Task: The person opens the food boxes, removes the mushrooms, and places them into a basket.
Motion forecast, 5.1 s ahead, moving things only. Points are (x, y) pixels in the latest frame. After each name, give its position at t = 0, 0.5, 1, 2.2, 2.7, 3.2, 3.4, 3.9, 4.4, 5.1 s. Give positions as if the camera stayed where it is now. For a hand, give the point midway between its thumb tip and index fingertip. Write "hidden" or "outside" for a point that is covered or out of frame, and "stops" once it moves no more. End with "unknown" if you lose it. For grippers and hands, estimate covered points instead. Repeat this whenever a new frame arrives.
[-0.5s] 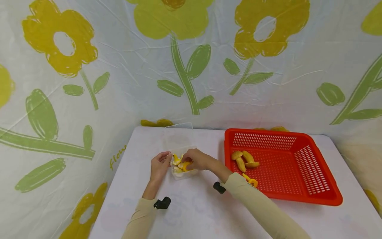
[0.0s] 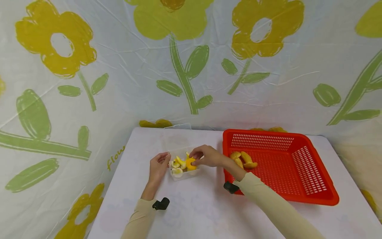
orange chanterelle mushroom: (190, 163) (206, 159) (231, 156) (236, 173) (239, 176) stops
right hand: (197, 161) (214, 159) (241, 159) (243, 172) (236, 155) (214, 152) (205, 153) (195, 157) (192, 162) (186, 167)

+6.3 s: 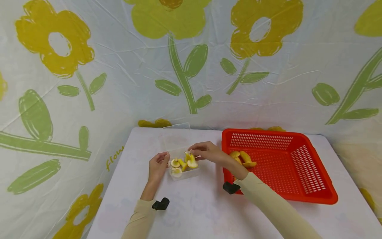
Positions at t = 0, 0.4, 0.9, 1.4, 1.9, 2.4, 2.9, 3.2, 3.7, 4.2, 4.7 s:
large white and yellow mushroom: (192, 161) (205, 158) (231, 155) (252, 172) (254, 174) (252, 170) stops
right hand: (196, 152) (211, 149) (238, 146) (251, 164) (253, 168) (246, 160) (226, 148) (214, 147) (195, 152) (185, 158) (180, 162)

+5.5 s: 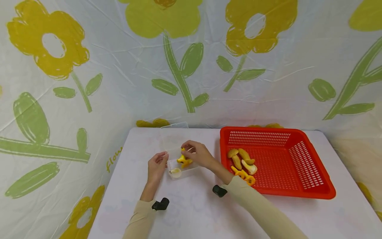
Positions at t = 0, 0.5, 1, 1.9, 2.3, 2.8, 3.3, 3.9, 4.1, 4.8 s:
small yellow chanterelle mushroom: (182, 157) (195, 154) (216, 152) (236, 161) (234, 165) (231, 162) stops
right hand: (188, 151) (201, 147) (223, 145) (241, 155) (238, 159) (235, 152) (224, 145) (203, 148) (197, 151) (179, 167)

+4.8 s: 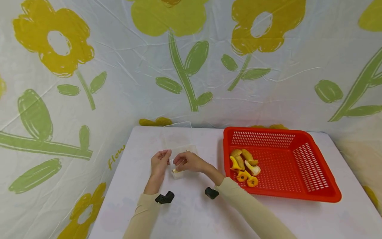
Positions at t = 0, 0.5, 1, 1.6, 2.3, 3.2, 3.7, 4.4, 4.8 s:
white and yellow mushroom: (177, 172) (178, 170) (180, 166) (194, 160) (224, 152) (246, 151) (240, 155) (247, 158) (247, 158)
right hand: (182, 166) (181, 167) (184, 158) (200, 151) (231, 143) (250, 145) (248, 149) (240, 144) (227, 142)

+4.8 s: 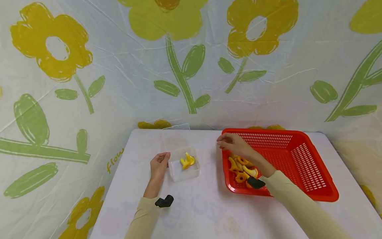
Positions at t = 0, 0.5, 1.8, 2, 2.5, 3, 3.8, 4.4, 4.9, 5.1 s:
yellow chanterelle mushroom: (184, 164) (184, 164) (183, 166) (182, 165) (180, 166) (182, 165) (204, 154) (233, 147) (248, 150) (251, 151)
right hand: (224, 143) (206, 145) (187, 167) (187, 167) (186, 168) (187, 163) (210, 151) (240, 145) (254, 147) (256, 149)

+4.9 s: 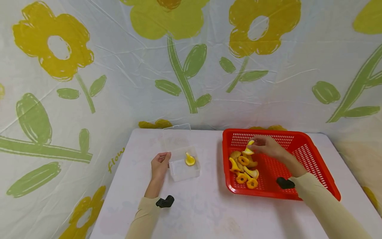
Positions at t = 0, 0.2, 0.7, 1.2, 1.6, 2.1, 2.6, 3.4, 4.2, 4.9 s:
yellow chanterelle mushroom: (248, 149) (252, 151) (254, 150) (256, 152) (252, 148) stops
right hand: (254, 146) (257, 148) (261, 150) (267, 148) (262, 144) (244, 139) (223, 140) (196, 150) (192, 157) (186, 160)

